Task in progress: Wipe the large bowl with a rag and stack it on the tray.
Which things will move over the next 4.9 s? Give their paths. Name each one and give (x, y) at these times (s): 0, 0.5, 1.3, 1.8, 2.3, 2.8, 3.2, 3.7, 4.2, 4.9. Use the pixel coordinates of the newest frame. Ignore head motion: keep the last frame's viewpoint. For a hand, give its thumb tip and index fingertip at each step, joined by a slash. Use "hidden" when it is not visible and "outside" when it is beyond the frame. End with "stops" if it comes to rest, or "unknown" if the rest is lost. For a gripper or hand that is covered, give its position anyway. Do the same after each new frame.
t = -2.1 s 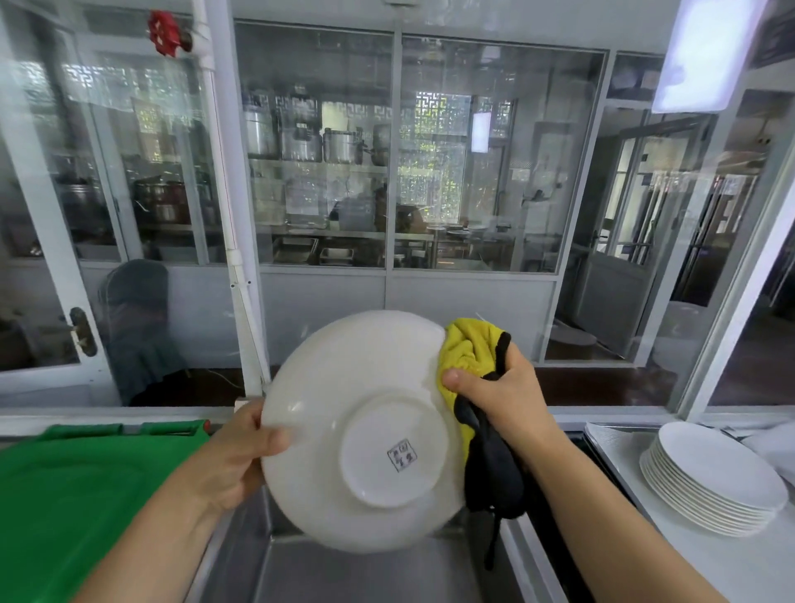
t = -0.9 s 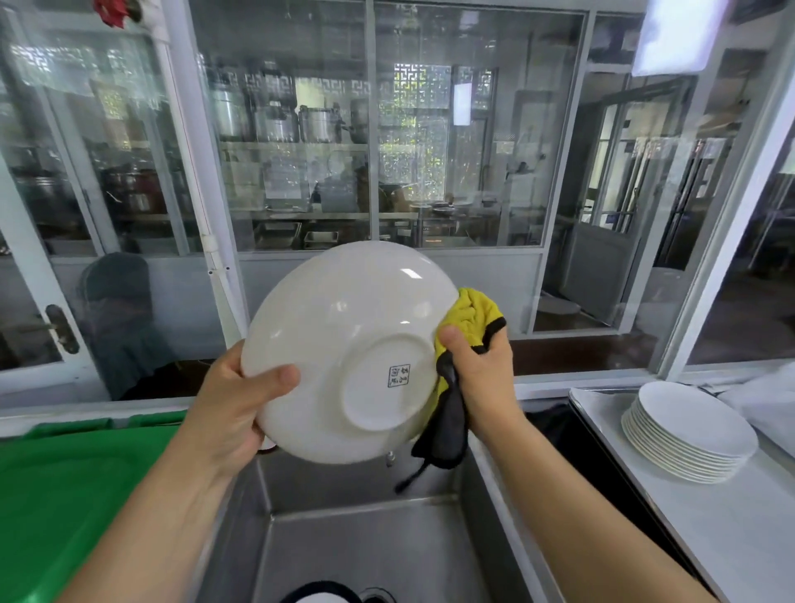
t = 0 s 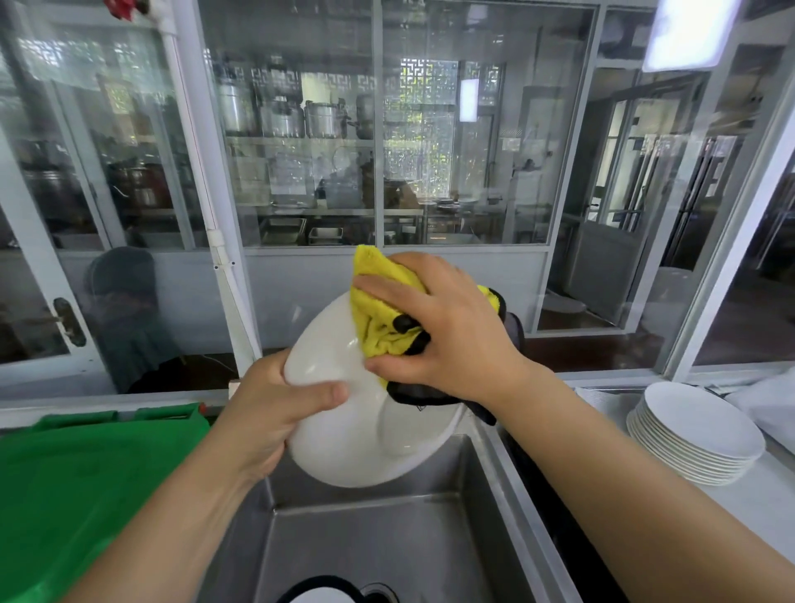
large white floral bowl with thin black rim: (366, 395) (345, 345) (343, 338) (346, 345) (349, 336) (346, 345) (322, 357) (350, 400) (471, 435) (731, 546)
yellow and black rag: (395, 326) (446, 383) (391, 334) (390, 356) (360, 383) (332, 390) (354, 372) (309, 350) (516, 397) outside
left hand: (348, 404)/(355, 362) (285, 349)/(291, 320) (303, 349)/(288, 324) (288, 336)/(289, 330) (277, 343)/(300, 344) (256, 358)/(289, 358) (208, 387)/(217, 356) (227, 415)/(238, 378) (456, 466)/(434, 456) outside
right hand: (365, 351)/(363, 275) (446, 352)/(459, 310) (380, 346)/(373, 300) (381, 360)/(377, 320) (334, 400)/(322, 369) (283, 411)/(289, 384) (351, 330)/(354, 294) (291, 320)/(286, 289) (504, 338)/(486, 333) outside

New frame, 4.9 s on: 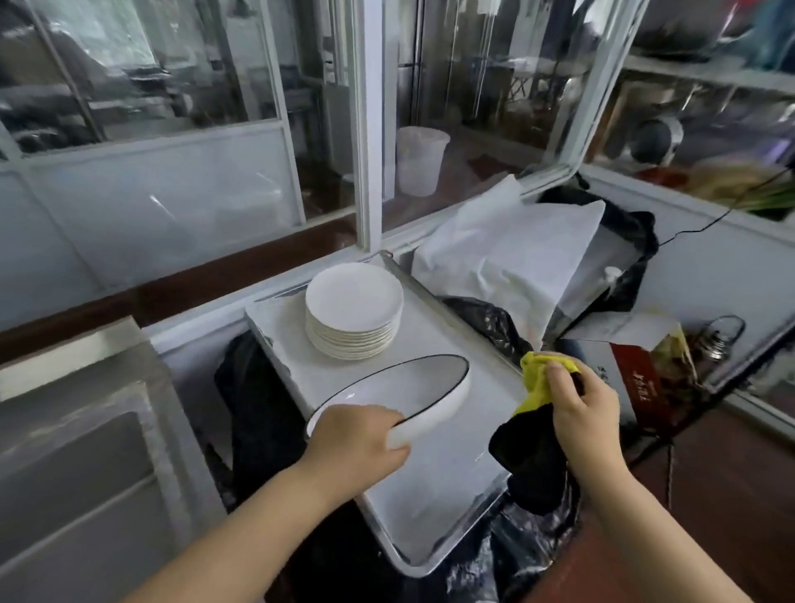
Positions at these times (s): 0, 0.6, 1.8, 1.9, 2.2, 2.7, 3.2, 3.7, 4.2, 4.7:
large white floral bowl with thin black rim: (397, 395) (422, 398) (460, 393) stops
yellow and black rag: (535, 429) (566, 451) (372, 405) (292, 422) outside outside outside outside outside outside
left hand: (405, 436)/(387, 432) (416, 472)/(430, 451) (257, 464)/(245, 473) (178, 505)/(169, 521) outside outside outside outside outside unknown
right hand: (550, 363)/(535, 360) (589, 400)/(573, 394) (378, 344)/(360, 341) (293, 361)/(274, 363) (4, 529)/outside outside outside outside outside outside

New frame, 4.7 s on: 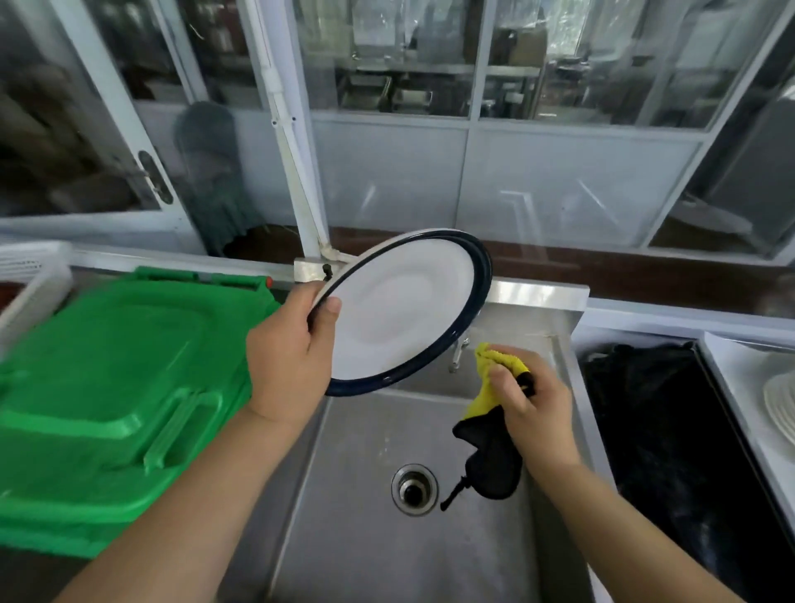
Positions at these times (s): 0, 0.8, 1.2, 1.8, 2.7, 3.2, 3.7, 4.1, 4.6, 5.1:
white dish with wide navy rim: (400, 311) (379, 256) (369, 234) (406, 234) (435, 254) (393, 237) (421, 237) (456, 205) (444, 227) (450, 231)
yellow and black rag: (491, 420) (447, 195) (422, 279) (441, 257) (455, 249) (482, 319) (506, 341) (577, 305) (530, 347) (595, 320)
left hand: (331, 299)/(332, 289) (247, 218)/(260, 251) (219, 199)/(241, 225) (260, 186)/(284, 215) (270, 196)/(300, 206) (234, 186)/(266, 217) (272, 186)/(304, 225) (339, 164)/(339, 129) (353, 269)/(349, 229) (362, 225)/(373, 199)
right hand: (490, 365)/(486, 351) (412, 189)/(426, 164) (355, 299)/(298, 275) (364, 264)/(311, 237) (352, 253)/(299, 177) (462, 349)/(425, 310) (436, 369)/(427, 347) (510, 300)/(501, 309) (459, 332)/(459, 342) (536, 313)/(533, 327)

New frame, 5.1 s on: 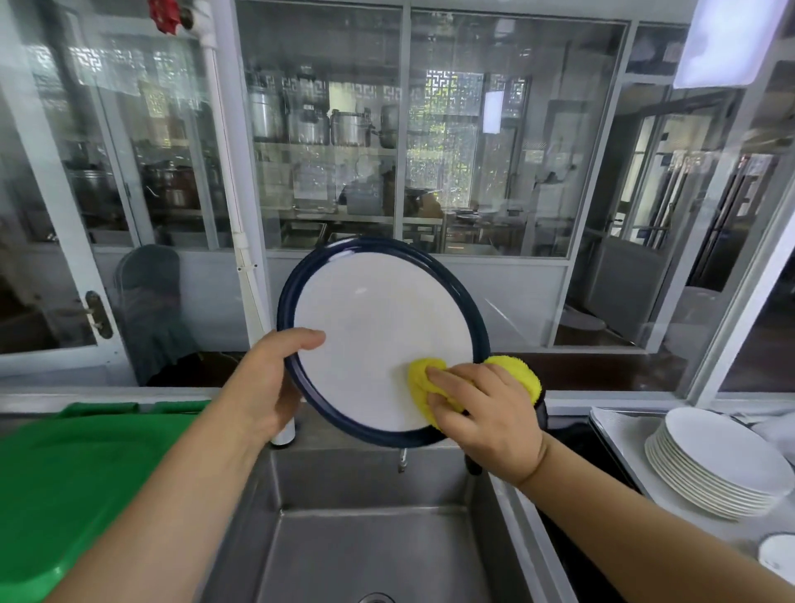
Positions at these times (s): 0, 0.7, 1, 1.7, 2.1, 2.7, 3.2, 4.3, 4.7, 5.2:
white dish with wide navy rim: (383, 342) (372, 373) (377, 336) (370, 375) (385, 421) (390, 433) (388, 425) (385, 380) (389, 409) (387, 383)
yellow and black rag: (470, 385) (466, 399) (448, 388) (455, 399) (457, 427) (440, 397) (450, 385) (486, 399) (451, 356) (472, 381)
left hand: (330, 341)/(334, 326) (300, 359)/(315, 358) (335, 363)/(336, 342) (304, 371)/(315, 363) (382, 459)/(381, 404) (365, 420)/(358, 400) (369, 416)/(362, 395) (342, 378)/(349, 344) (376, 393)/(377, 368) (364, 374)/(361, 346)
right hand: (439, 387)/(436, 394) (430, 411)/(426, 414) (413, 385)/(407, 388) (424, 407)/(418, 408) (445, 415)/(424, 410) (406, 406)/(426, 357) (445, 357)/(445, 330) (463, 342)/(467, 342) (412, 363)/(419, 306) (454, 336)/(469, 309)

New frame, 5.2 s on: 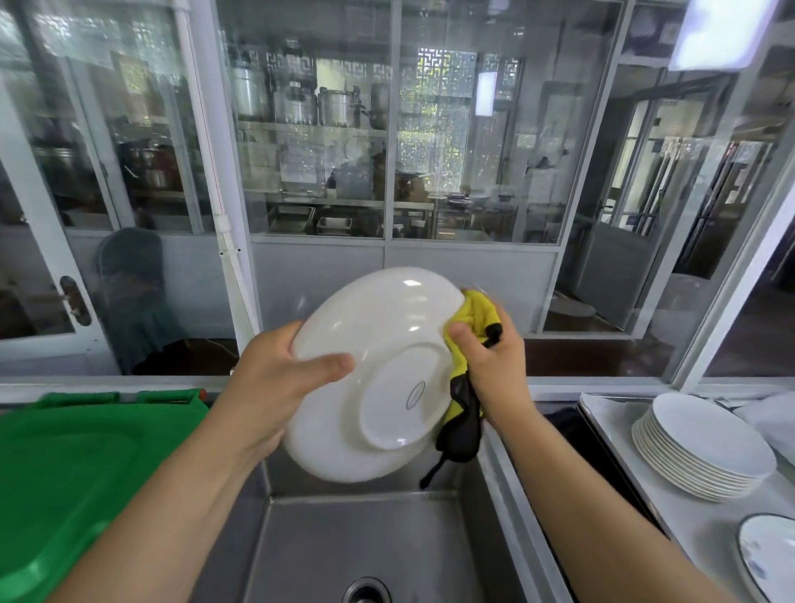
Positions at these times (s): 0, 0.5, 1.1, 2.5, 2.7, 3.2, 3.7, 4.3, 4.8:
white dish with wide navy rim: (376, 374) (367, 380) (381, 388) (359, 365) (344, 365) (332, 364) (341, 346) (318, 383) (314, 453)
yellow and black rag: (465, 370) (469, 391) (456, 346) (401, 373) (414, 397) (428, 385) (379, 403) (423, 369) (350, 360)
left hand: (352, 365)/(348, 335) (346, 360)/(338, 329) (346, 366)/(348, 339) (322, 342)/(323, 322) (304, 347)/(302, 325) (279, 337)/(282, 323) (276, 331)/(307, 343) (274, 370)/(277, 349) (300, 424)/(311, 401)
right hand: (446, 324)/(463, 296) (447, 339)/(451, 333) (426, 312)/(429, 267) (408, 378)/(365, 342) (407, 394)/(379, 377) (438, 369)/(413, 332) (319, 415)/(297, 385) (414, 337)/(416, 295) (321, 334)/(309, 316)

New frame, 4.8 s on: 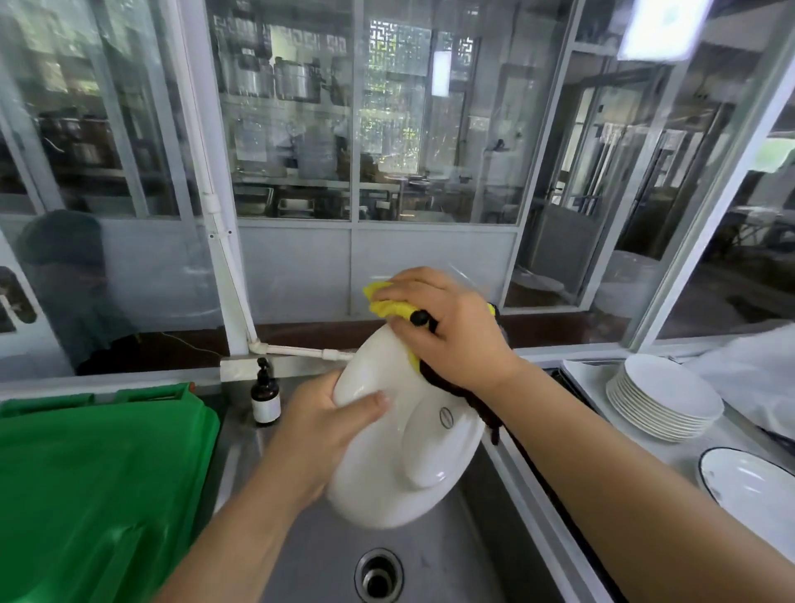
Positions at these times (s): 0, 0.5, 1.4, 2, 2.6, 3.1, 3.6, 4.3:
white dish with wide navy rim: (404, 425) (562, 408) outside outside outside (792, 516) outside outside
yellow and black rag: (422, 336) (624, 478) outside outside outside outside outside outside
left hand: (386, 399)/(391, 377) (533, 397)/(525, 373) outside outside outside outside (755, 541)/(768, 534) (755, 538)/(765, 528)
right hand: (391, 312)/(377, 294) (631, 425)/(622, 419) outside outside outside outside outside/(789, 497) outside/(782, 529)

